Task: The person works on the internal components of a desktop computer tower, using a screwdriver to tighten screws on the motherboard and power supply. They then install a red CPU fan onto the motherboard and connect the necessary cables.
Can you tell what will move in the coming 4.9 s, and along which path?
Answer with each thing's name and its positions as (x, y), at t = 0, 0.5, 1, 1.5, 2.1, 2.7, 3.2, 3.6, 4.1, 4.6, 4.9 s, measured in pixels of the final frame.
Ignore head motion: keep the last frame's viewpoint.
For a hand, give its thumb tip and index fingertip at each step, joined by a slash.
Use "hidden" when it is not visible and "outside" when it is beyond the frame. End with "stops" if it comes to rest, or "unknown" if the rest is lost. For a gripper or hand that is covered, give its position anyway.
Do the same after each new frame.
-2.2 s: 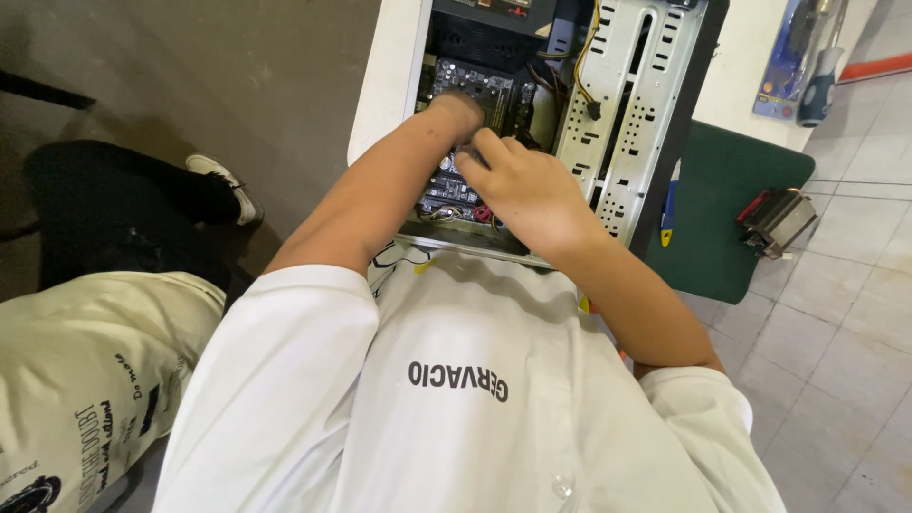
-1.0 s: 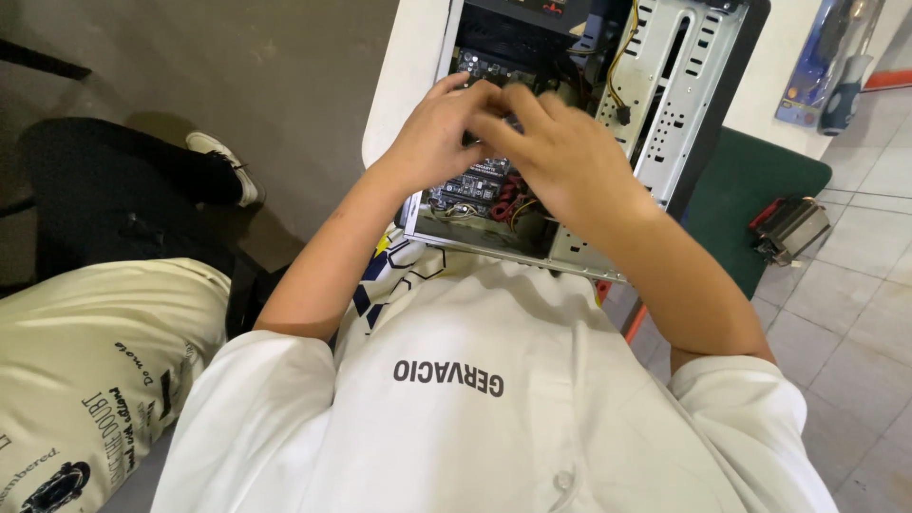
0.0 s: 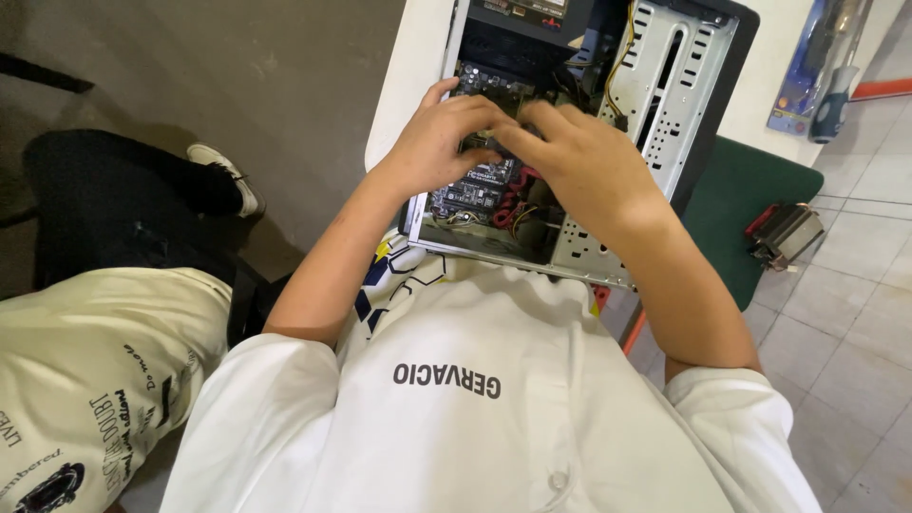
long screwdriver with dark translucent handle: (502, 138) (513, 143) (506, 138) (497, 141) (506, 140) (842, 230) (745, 236) (710, 230) (708, 222) stops
CPU cooler with red fan: (784, 235) (784, 235) (784, 235) (784, 235) (784, 235) (784, 235) (784, 235) (784, 235) (784, 235) (781, 231) (851, 242)
left hand: (500, 158)/(512, 131) (508, 161)/(515, 128) (503, 159)/(512, 124) (510, 159)/(517, 124) (495, 128)/(502, 104) (443, 70)/(417, 34) (432, 70)/(417, 49) (698, 128)/(729, 109) (651, 115)/(678, 100) (521, 124)/(539, 107) (481, 108)/(499, 86)
right hand: (561, 152)/(501, 130) (513, 171)/(515, 100) (503, 149)/(539, 139) (551, 160)/(508, 136) (564, 146)/(526, 124) (821, 296)/(823, 276) (724, 272)/(711, 248) (679, 261)/(696, 261) (737, 263)/(809, 241) (764, 258)/(807, 208) (822, 268)/outside

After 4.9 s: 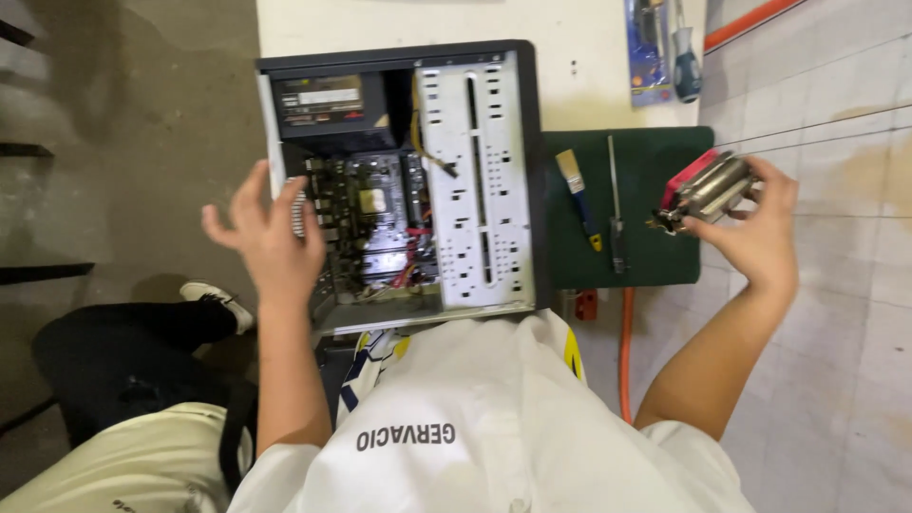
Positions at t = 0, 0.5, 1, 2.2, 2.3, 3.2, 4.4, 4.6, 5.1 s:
CPU cooler with red fan: (707, 191) (506, 253) (398, 269) (356, 251) (357, 250) (369, 216) (366, 197) stops
left hand: (301, 204)/(302, 183) (379, 247)/(393, 215) (371, 275)/(367, 225) (336, 274)/(309, 196) (337, 270)/(309, 195) (343, 197)/(344, 148) (291, 229)/(291, 210) stops
right hand: (689, 225)/(748, 160) (481, 287)/(487, 207) (414, 306)/(396, 239) (377, 274)/(384, 220) (377, 269)/(393, 218) (388, 252)/(334, 171) (385, 233)/(350, 171) stops

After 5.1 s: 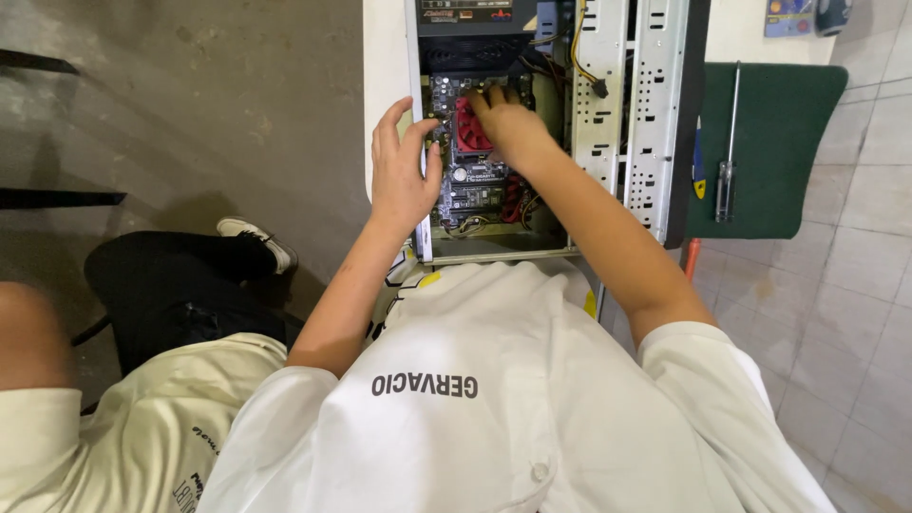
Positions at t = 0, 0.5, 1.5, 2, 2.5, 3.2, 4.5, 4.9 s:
CPU cooler with red fan: (475, 124) (475, 123) (489, 121) (484, 118) (488, 121) (493, 112) stops
left hand: (433, 145)/(435, 126) (437, 140)/(437, 117) (484, 156)/(490, 93) (477, 149)/(484, 92) (480, 150)/(491, 88) (479, 127)/(482, 93) (482, 68)/(483, 74) (472, 78)/(480, 72)
right hand: (495, 162)/(470, 91) (490, 163)/(471, 94) (625, 135)/(634, 99) (621, 136)/(627, 106) (625, 131)/(623, 109) (533, 149)/(493, 142) (507, 121)/(483, 110) (491, 146)/(474, 150)

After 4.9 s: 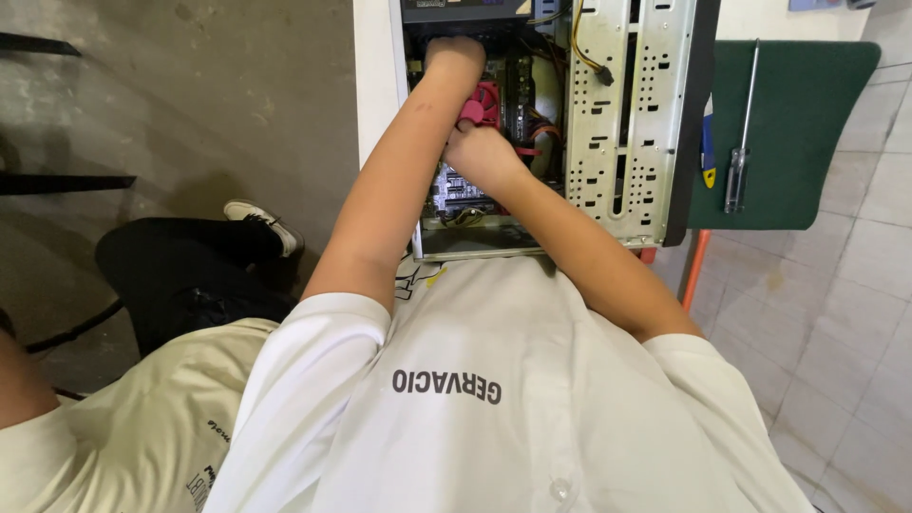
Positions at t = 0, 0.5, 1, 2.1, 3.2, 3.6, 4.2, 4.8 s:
CPU cooler with red fan: (476, 108) (476, 109) (476, 110) (465, 112) (448, 107) (449, 108) (452, 109) (455, 123)
left hand: (458, 78)/(468, 71) (457, 80)/(466, 79) (462, 82)/(467, 77) (455, 99)/(458, 81) (373, 102)/(383, 78) (373, 101)/(382, 77) (386, 97)/(395, 73) (380, 83)/(379, 56)
right hand: (475, 150)/(458, 153) (488, 153)/(466, 132) (474, 145)/(470, 131) (466, 154)/(468, 137) (472, 121)/(449, 73) (479, 117)/(459, 77) (482, 124)/(459, 77) (484, 149)/(464, 89)

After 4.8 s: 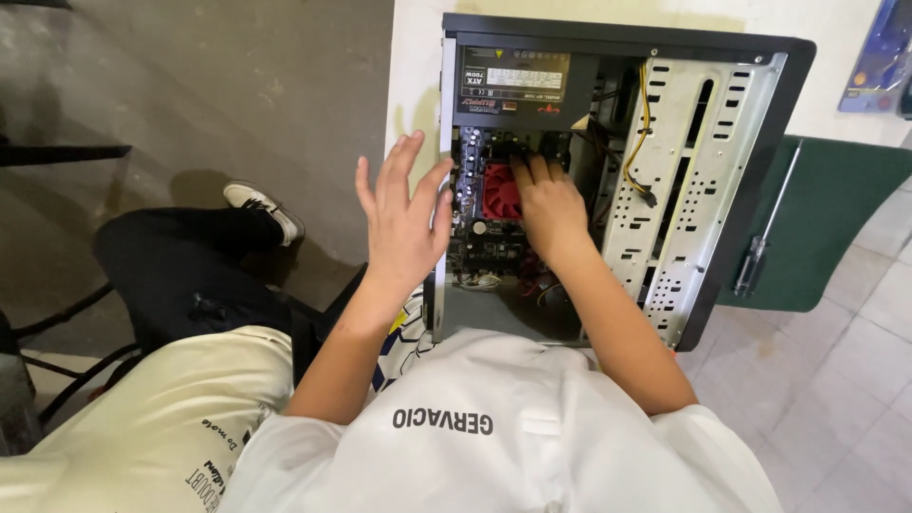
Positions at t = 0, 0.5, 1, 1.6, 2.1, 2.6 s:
CPU cooler with red fan: (503, 192) (507, 191) (527, 186) stops
left hand: (447, 190)/(450, 164) (487, 214)/(500, 183) (521, 194)/(525, 165) (503, 185)/(512, 160) stops
right hand: (528, 220)/(518, 163) (529, 228)/(522, 162) (541, 253)/(535, 245) (553, 251)/(544, 243) stops

